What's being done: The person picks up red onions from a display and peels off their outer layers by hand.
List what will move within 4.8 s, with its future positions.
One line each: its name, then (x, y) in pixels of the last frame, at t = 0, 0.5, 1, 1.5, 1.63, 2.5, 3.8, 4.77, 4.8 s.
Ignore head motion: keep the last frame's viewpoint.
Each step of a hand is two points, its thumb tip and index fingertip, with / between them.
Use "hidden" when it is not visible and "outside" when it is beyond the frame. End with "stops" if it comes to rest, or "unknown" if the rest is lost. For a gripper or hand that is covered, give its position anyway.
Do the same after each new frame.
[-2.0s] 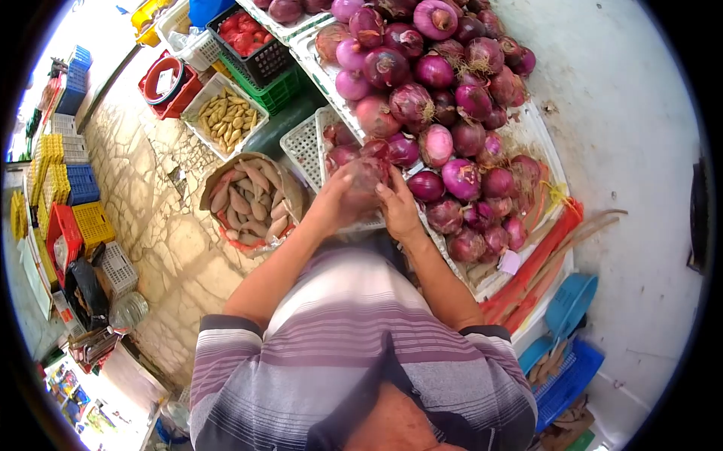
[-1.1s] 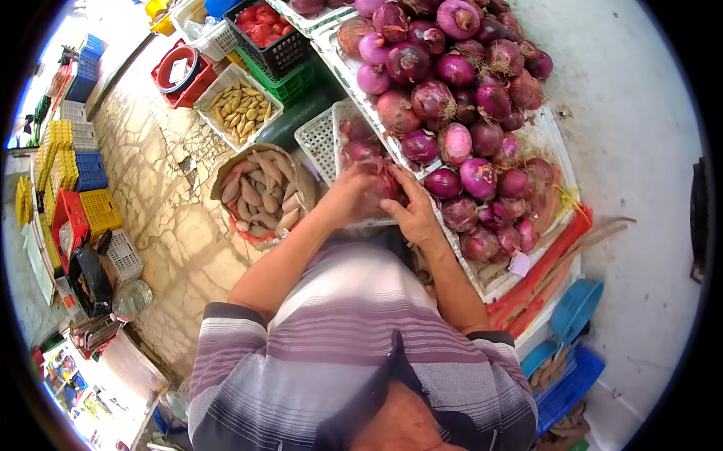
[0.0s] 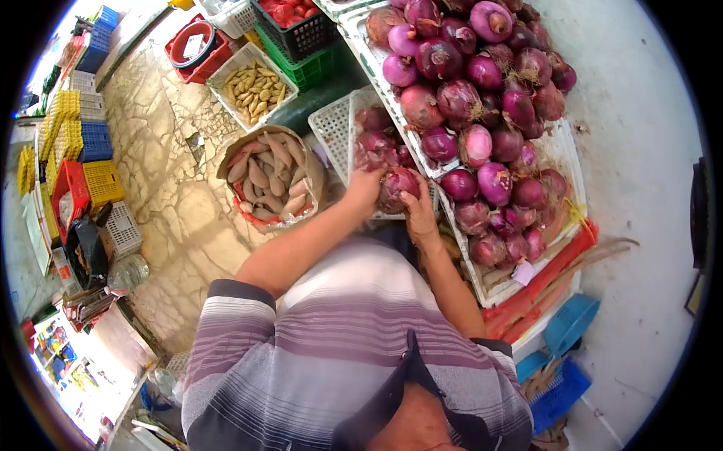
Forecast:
red onion: (398, 188) (409, 203) (410, 210) (405, 207) (404, 205) (395, 205) (398, 193) (399, 200) (400, 199)
left hand: (386, 163)/(391, 160) (405, 183)/(405, 186) (400, 183)/(400, 180) (401, 198)/(409, 192) (401, 197)/(409, 189) (397, 185)/(401, 187) (397, 194)/(396, 168) (395, 194)/(397, 175) (395, 195)/(397, 175)
right hand: (404, 194)/(408, 171) (426, 207)/(420, 188) (417, 214)/(417, 197) (403, 217)/(414, 194) (398, 218)/(414, 191) (411, 188)/(406, 182) (409, 188)/(403, 178) (414, 185)/(405, 180) (415, 185)/(405, 180)

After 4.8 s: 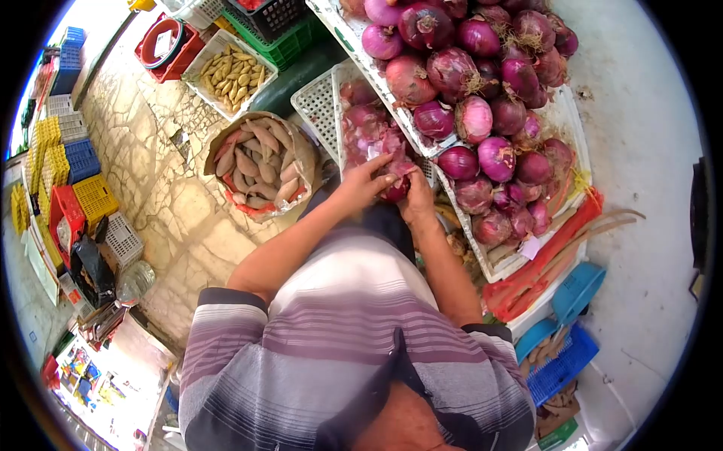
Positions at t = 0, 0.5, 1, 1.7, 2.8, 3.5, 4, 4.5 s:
red onion: (395, 183) (390, 182) (388, 188) (385, 186) (364, 168) (377, 165) stops
left hand: (389, 180)/(389, 156) (389, 178)/(383, 158) (381, 170)/(390, 161) (393, 172)/(399, 167) (352, 145)/(363, 145) (362, 148)/(369, 147) (367, 166)/(374, 145) (364, 164)/(369, 145)
right hand: (410, 165)/(399, 161) (403, 175)/(398, 164) (399, 181)/(398, 166) (401, 174)/(401, 160) (398, 155)/(390, 157) (397, 160)/(389, 147) (401, 156)/(386, 145) (395, 162)/(389, 142)

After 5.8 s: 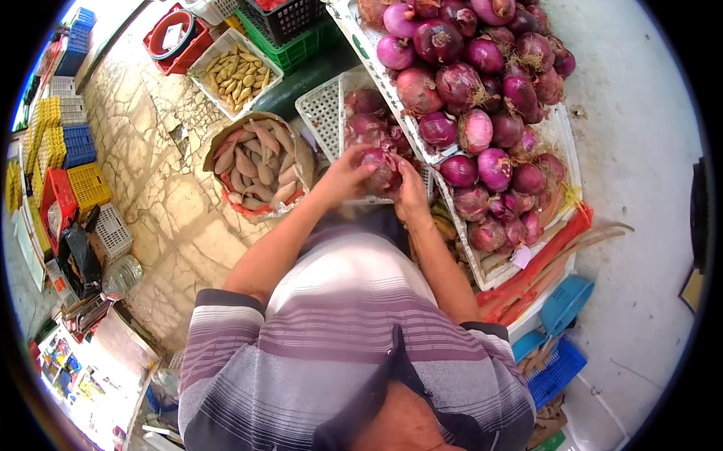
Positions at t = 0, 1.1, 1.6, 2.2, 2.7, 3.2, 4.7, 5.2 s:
red onion: (380, 170) (381, 185) (383, 188) (381, 183) (382, 168) (387, 178) (380, 166) (374, 164)
left hand: (375, 169)/(374, 148) (381, 176)/(386, 165) (384, 173)/(387, 167) (382, 165)/(383, 161) (374, 158)/(385, 145) (377, 168)/(386, 157) (380, 162)/(381, 150) (364, 146)/(368, 139)
right hand: (400, 165)/(392, 156) (401, 171)/(394, 160) (397, 165)/(398, 163) (393, 163)/(398, 160) (371, 184)/(401, 153) (373, 198)/(404, 157) (375, 185)/(386, 143) (396, 173)/(396, 171)

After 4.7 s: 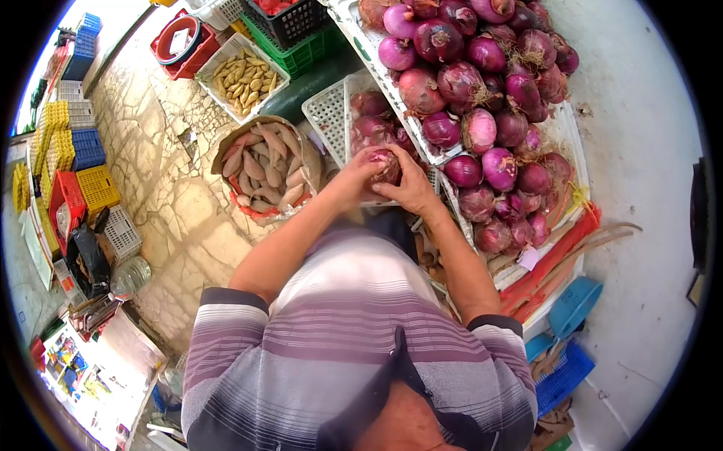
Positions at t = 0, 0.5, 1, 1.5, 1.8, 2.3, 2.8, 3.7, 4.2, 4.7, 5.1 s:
red onion: (383, 167) (377, 165) (383, 167) (387, 156) (394, 157) (396, 164) (396, 165) (380, 196) (395, 176) stops
left hand: (383, 163)/(384, 151) (367, 147)/(372, 140) (382, 152)/(383, 147) (378, 145)/(392, 143) (378, 142)/(398, 139) (390, 159)/(393, 139) (387, 156)/(391, 142) (371, 178)/(387, 175) (392, 172)/(394, 156) (389, 162)/(390, 152) (393, 169)/(390, 151)
right hand: (378, 186)/(388, 144) (399, 173)/(400, 171) (393, 177)/(400, 170) (405, 173)/(409, 161) (405, 167)/(413, 145) (413, 163)/(414, 149) (420, 156)/(413, 146) (411, 169)/(406, 169) (404, 180)/(412, 161) (414, 170)/(417, 163) (415, 173)/(415, 172)

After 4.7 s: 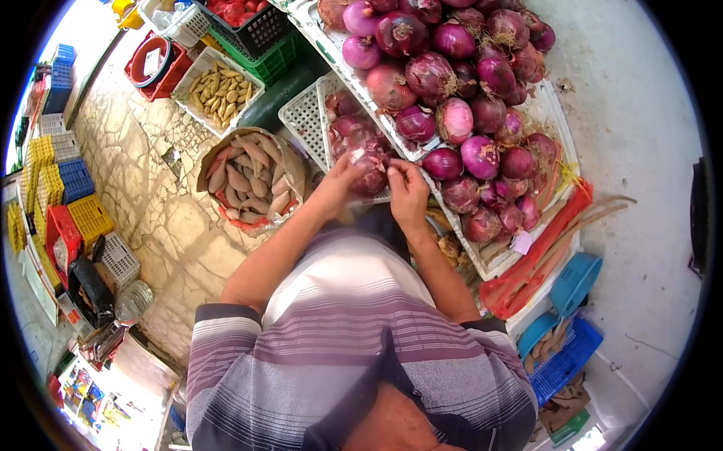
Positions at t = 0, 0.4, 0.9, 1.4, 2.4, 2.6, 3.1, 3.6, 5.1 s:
left hand: (363, 166)/(364, 154) (368, 171)/(365, 153) (371, 172)/(365, 155) (358, 165)/(357, 147) (371, 173)/(369, 153) (375, 176)/(371, 154) (378, 179)/(372, 152) (375, 173)/(375, 151) (367, 174)/(364, 151)
right hand: (390, 170)/(393, 162) (393, 172)/(393, 170) (386, 174)/(392, 174) (396, 179)/(395, 173) (383, 176)/(385, 156) (388, 172)/(385, 156) (391, 165)/(383, 154) (390, 165)/(386, 154) (381, 173)/(380, 156)

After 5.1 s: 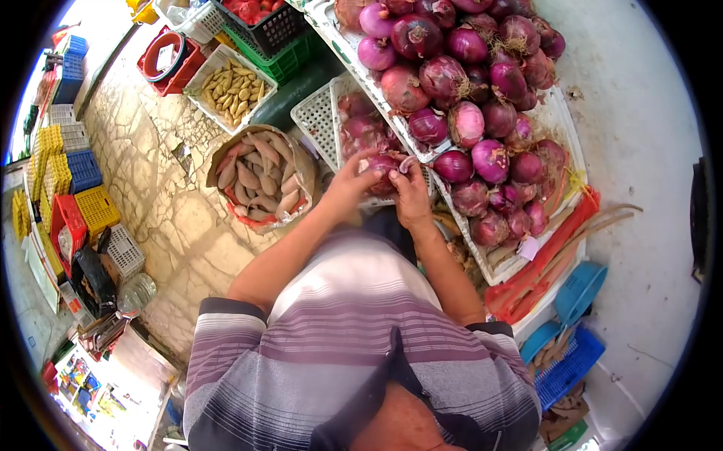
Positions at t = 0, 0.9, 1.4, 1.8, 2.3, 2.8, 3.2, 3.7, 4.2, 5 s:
red onion: (381, 176) (385, 181) (389, 181) (388, 177) (388, 179) (399, 182) (403, 184) (402, 188) (406, 187) (417, 203)
left hand: (379, 173)/(377, 150) (386, 186)/(384, 159) (391, 177)/(393, 166) (386, 164)/(389, 158) (381, 163)/(386, 157) (388, 148)/(395, 155) (395, 176)/(404, 165) (406, 196)/(406, 171) (399, 178)/(399, 166) (398, 169)/(395, 171)
right hand: (393, 173)/(392, 156) (399, 167)/(393, 158) (408, 165)/(398, 163) (405, 160)/(401, 162) (404, 163)/(399, 162) (420, 169)/(416, 164) (422, 181)/(419, 165) (419, 185)/(413, 167) (416, 165)/(407, 159) (423, 186)/(418, 174)

